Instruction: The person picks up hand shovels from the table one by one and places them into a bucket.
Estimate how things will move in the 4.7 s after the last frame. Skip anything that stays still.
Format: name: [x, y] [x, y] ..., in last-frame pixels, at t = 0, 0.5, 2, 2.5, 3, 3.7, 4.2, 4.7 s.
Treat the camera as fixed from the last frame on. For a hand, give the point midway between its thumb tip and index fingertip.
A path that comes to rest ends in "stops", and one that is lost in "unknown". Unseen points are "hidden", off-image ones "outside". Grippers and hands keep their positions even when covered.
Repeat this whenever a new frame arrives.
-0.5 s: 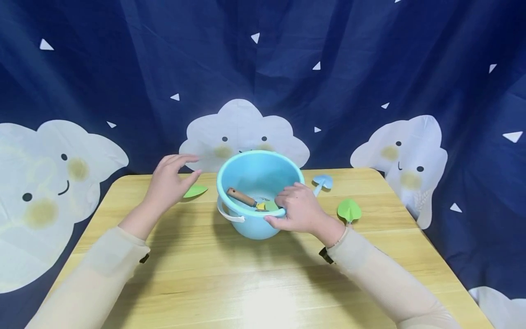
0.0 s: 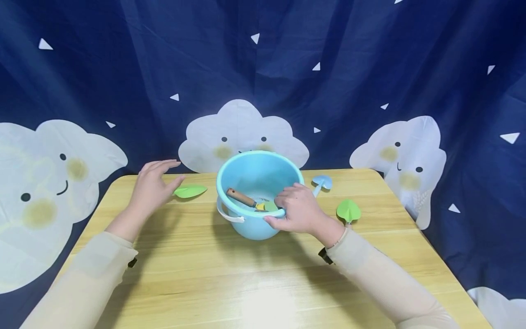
left hand: [179, 171] [165, 177] [159, 196] [160, 198] [160, 201] stops

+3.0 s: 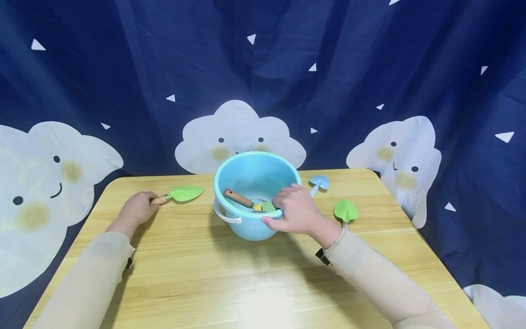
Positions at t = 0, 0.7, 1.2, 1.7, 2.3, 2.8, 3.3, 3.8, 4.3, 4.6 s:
narrow green trowel with wooden handle: [170, 196] [170, 198] [170, 199] [171, 198] [176, 199] [180, 201] [183, 204] [185, 207] [187, 213] [187, 214]
left hand: [156, 203] [156, 206] [155, 208] [157, 206] [162, 208] [163, 210] [166, 210] [167, 214] [167, 217] [170, 217]

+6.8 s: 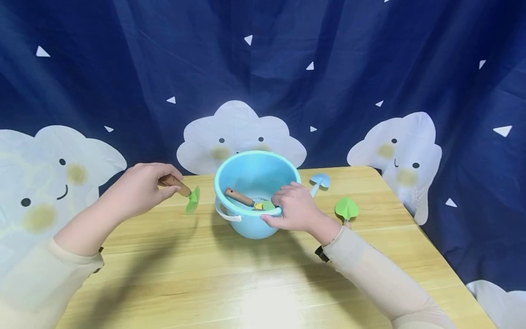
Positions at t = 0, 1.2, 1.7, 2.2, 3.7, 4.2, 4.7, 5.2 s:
narrow green trowel with wooden handle: [188, 193] [193, 156] [208, 153] [222, 157] [246, 180] [249, 182] [251, 184] [250, 189]
left hand: [177, 187] [175, 154] [189, 150] [204, 154] [236, 176] [242, 178] [248, 180] [248, 184]

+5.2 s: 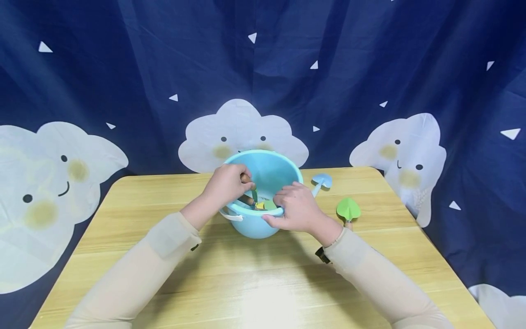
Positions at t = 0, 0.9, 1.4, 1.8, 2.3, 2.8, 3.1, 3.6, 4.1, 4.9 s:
left hand: [250, 184] [247, 196] [247, 198] [252, 201] [254, 204] [254, 203] [256, 202] [261, 194] [254, 190] [243, 205]

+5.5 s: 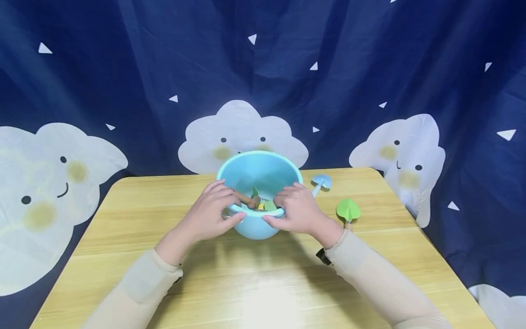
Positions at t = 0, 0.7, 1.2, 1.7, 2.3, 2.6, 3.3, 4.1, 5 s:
right hand: [274, 217] [268, 213] [267, 204] [289, 180] [304, 179] [306, 187] [304, 200] [307, 205] [307, 209]

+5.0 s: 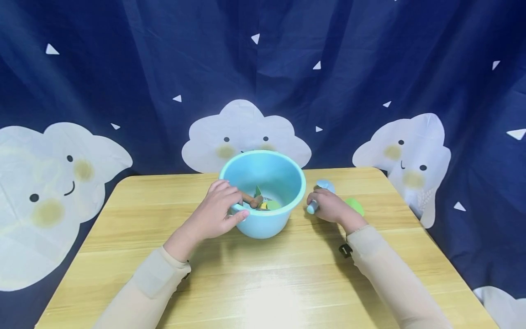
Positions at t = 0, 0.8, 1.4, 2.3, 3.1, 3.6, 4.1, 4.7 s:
light blue hand shovel: [318, 196] [314, 202] [316, 199] [317, 196] [315, 201] [320, 190] [326, 183] [336, 161]
right hand: [310, 209] [309, 207] [312, 201] [314, 194] [316, 189] [323, 176] [330, 167] [336, 145]

